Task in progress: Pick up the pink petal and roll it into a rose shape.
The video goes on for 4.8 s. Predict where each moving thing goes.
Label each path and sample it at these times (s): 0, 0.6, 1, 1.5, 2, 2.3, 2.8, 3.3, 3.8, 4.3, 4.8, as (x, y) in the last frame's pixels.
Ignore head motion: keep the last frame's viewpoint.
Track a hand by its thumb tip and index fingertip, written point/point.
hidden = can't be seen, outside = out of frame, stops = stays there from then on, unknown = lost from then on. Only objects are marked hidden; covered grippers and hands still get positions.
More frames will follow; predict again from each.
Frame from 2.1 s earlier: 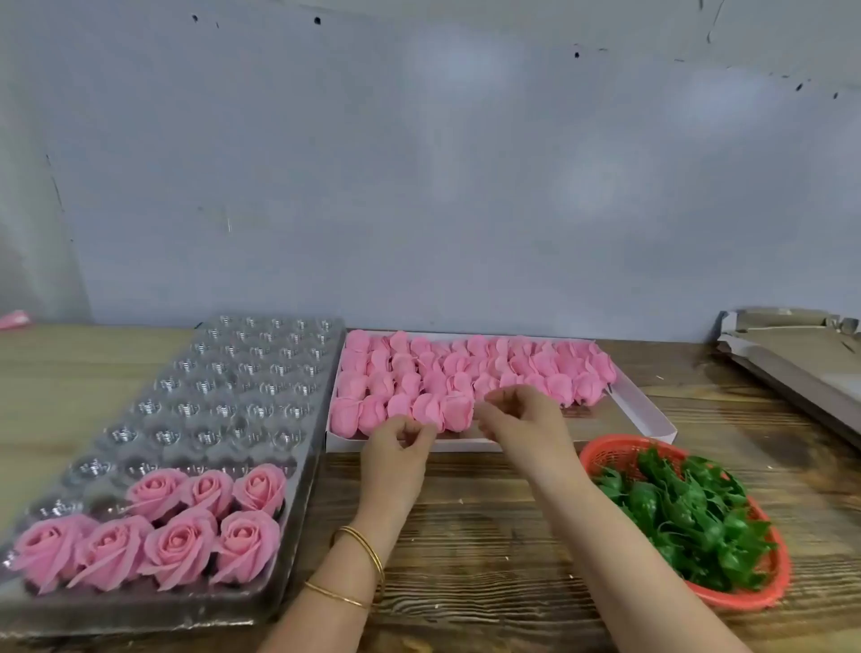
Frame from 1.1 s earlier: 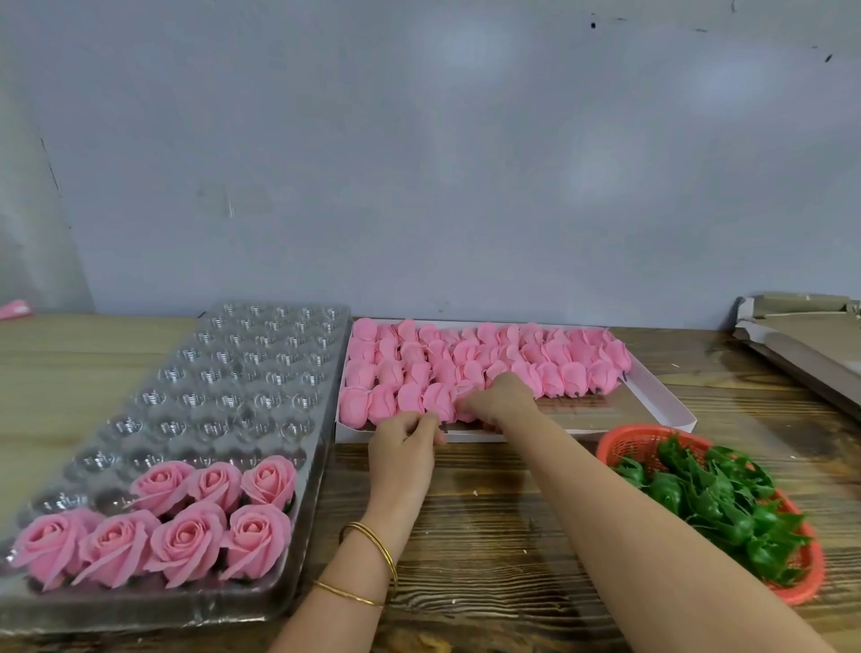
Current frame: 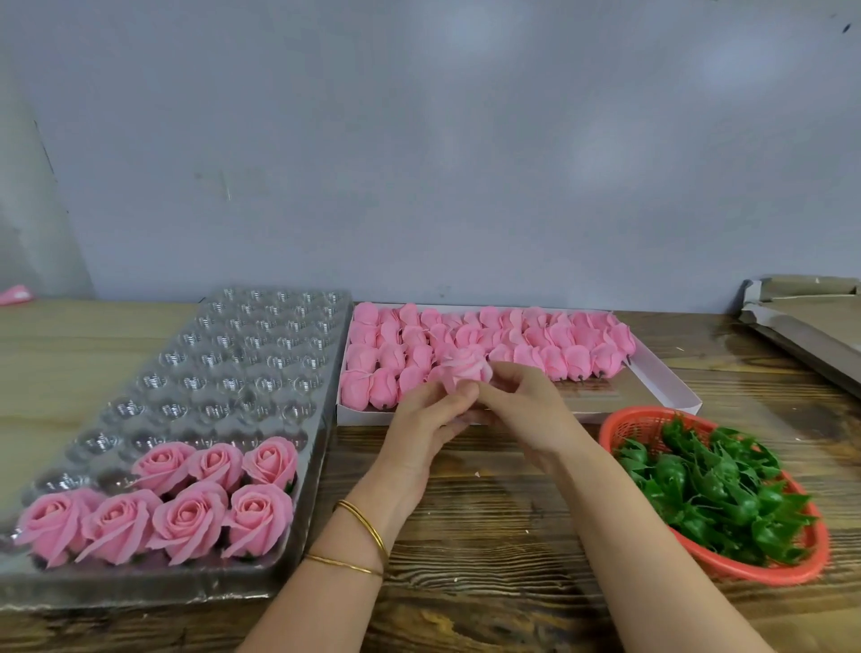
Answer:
pink rose bud: (464, 369) (447, 401) (448, 408) (443, 409) (440, 400) (436, 403) (428, 392) (433, 398) (438, 402) (444, 420) (434, 406)
left hand: (480, 389)/(491, 385) (494, 410)/(492, 398) (483, 407)/(483, 403) (479, 403)/(478, 401) (484, 400)/(472, 401) (483, 402)/(481, 402) (460, 371)/(458, 376) (465, 376)/(471, 396) (472, 385)/(473, 400) (480, 403)/(488, 398) (465, 385)/(472, 401)
right hand: (456, 387)/(461, 398) (456, 425)/(435, 396) (456, 386)/(450, 386) (451, 385)/(443, 396) (425, 456)/(433, 407) (430, 446)/(422, 407) (422, 434)/(417, 396) (426, 445)/(419, 402) (447, 434)/(431, 403) (436, 405)/(439, 402) (464, 416)/(445, 399)

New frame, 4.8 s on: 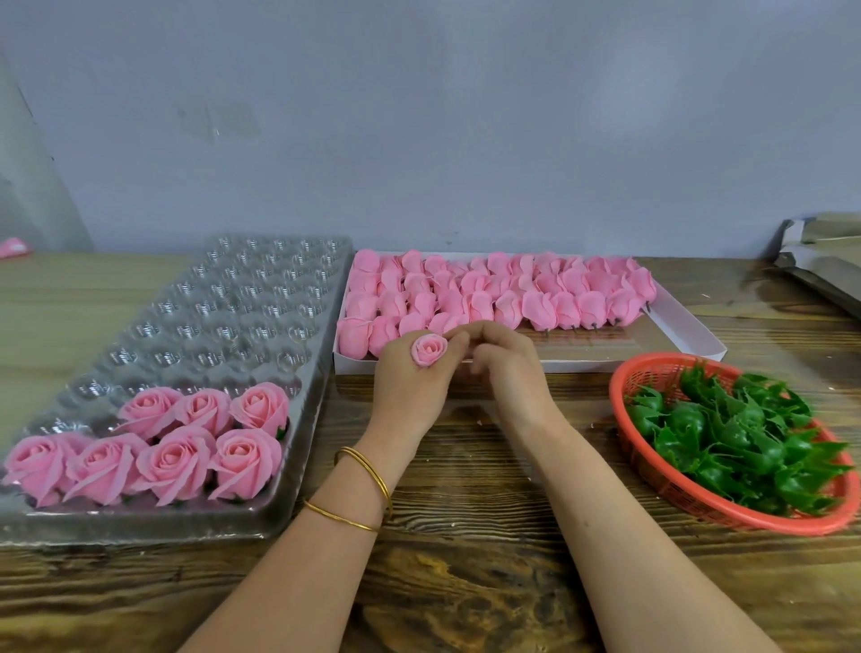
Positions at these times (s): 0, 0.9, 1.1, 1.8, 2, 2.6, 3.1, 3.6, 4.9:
left hand: (465, 331)/(472, 347) (463, 330)/(472, 344) (455, 322)/(467, 337) (467, 330)/(469, 342) (474, 338)/(469, 346) (471, 337)/(479, 351) (472, 341)/(469, 370) (456, 325)/(457, 353) (458, 318)/(461, 338)
right hand: (464, 364)/(444, 346) (436, 397)/(429, 339) (419, 394)/(430, 334) (426, 398)/(433, 337) (431, 398)/(434, 332) (429, 349)/(436, 338) (431, 361)/(425, 341) (456, 369)/(436, 344) (421, 386)/(412, 348)

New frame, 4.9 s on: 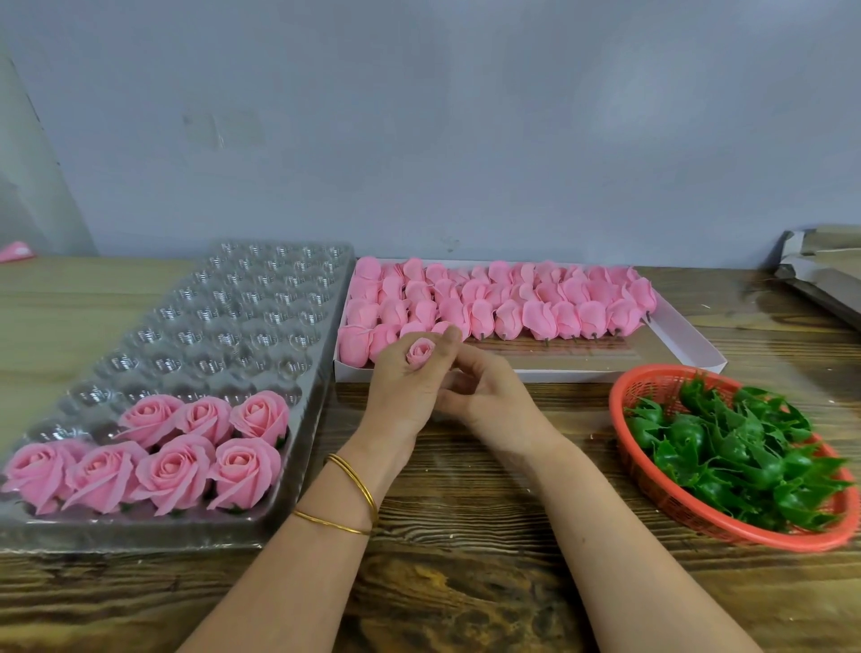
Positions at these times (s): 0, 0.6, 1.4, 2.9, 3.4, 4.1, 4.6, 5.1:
left hand: (458, 328)/(461, 348) (456, 326)/(462, 345) (463, 344)/(457, 372) (456, 329)/(463, 362) (454, 326)/(463, 354) stops
right hand: (421, 395)/(413, 357) (423, 395)/(423, 361) (428, 357)/(445, 335) (424, 405)/(428, 368) (420, 409)/(421, 366) (421, 403)/(424, 360) (426, 394)/(412, 356) (425, 397)/(417, 350)

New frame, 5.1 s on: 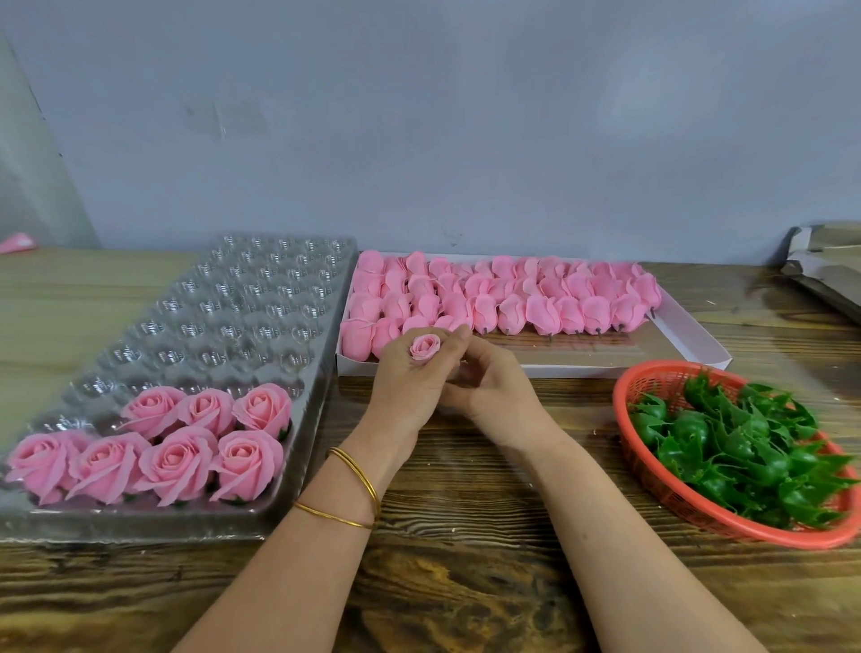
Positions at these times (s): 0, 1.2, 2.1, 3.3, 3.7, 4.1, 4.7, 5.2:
left hand: (467, 328)/(471, 345) (472, 344)/(453, 377) (453, 325)/(448, 366) (444, 313)/(454, 347) (452, 314)/(463, 339) (443, 307)/(450, 346) (442, 311)/(452, 341) (449, 320)/(461, 341)
right hand: (427, 391)/(420, 344) (430, 360)/(453, 354) (450, 371)/(441, 364) (413, 396)/(421, 361) (419, 381)/(409, 366) (415, 392)/(420, 361) (415, 395)/(421, 356) (424, 384)/(412, 355)

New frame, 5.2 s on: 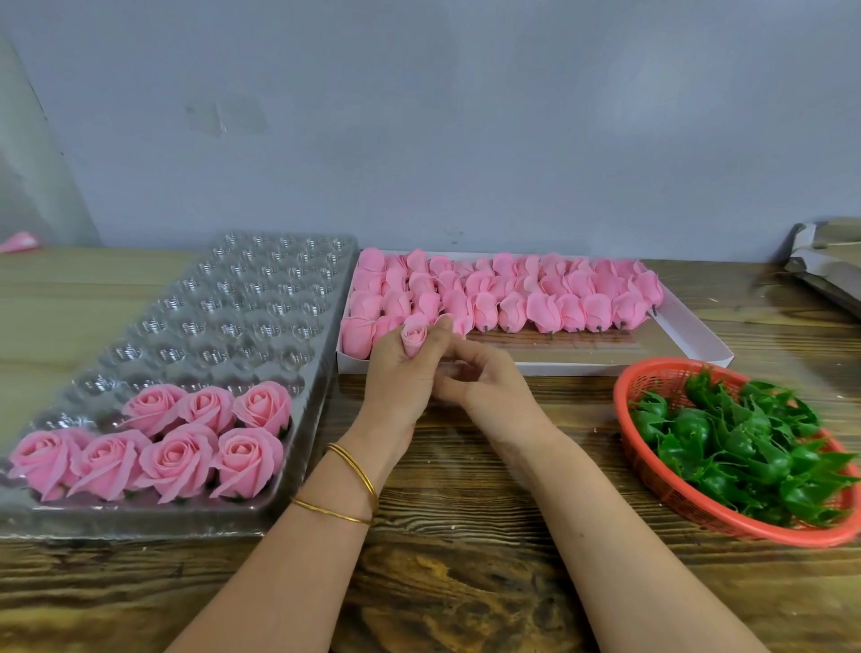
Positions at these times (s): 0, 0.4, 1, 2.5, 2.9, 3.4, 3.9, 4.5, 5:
pink rose bud: (414, 335) (436, 354) (439, 352) (414, 340) (410, 340) (411, 339) (431, 353) stops
left hand: (449, 318)/(462, 339) (465, 337)/(483, 340) (471, 345)/(479, 353) (455, 322)/(463, 342) (447, 313)/(459, 337) (450, 315)/(456, 342) (461, 334)/(471, 353) stops
right hand: (424, 382)/(413, 353) (443, 334)/(446, 339) (425, 360)/(441, 341) (424, 389)/(412, 358) (416, 389)/(429, 358) (421, 380)/(416, 351) (442, 336)/(445, 338) (431, 348)/(437, 345) (432, 351)/(437, 346)

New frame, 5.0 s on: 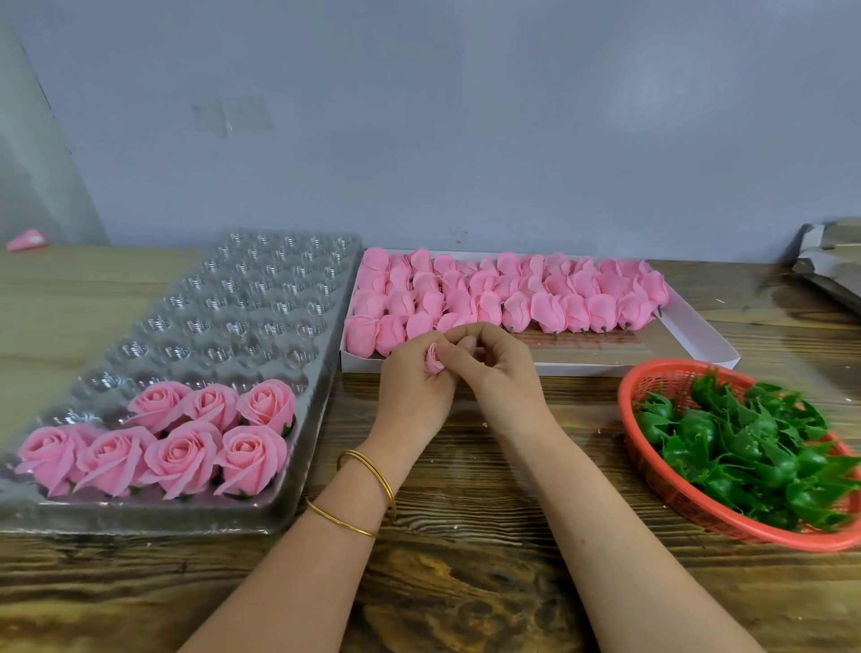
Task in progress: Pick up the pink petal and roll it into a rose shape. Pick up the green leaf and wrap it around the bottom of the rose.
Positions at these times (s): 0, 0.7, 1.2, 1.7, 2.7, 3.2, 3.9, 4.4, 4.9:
pink rose bud: (433, 358) (427, 351) (420, 341) (417, 342) (412, 353) (403, 355) stops
left hand: (471, 337)/(474, 357) (453, 327)/(448, 366) (454, 316)/(461, 334) (457, 317)/(462, 346) (416, 298)/(429, 338) (412, 302)/(419, 339) stops
right hand: (435, 350)/(440, 345) (458, 336)/(439, 346) (424, 392)/(431, 353) (425, 379)/(414, 355) (444, 358)/(449, 360) (644, 332)/(633, 338) (661, 412)/(639, 398) (657, 408)/(649, 390) (674, 367)/(674, 384)

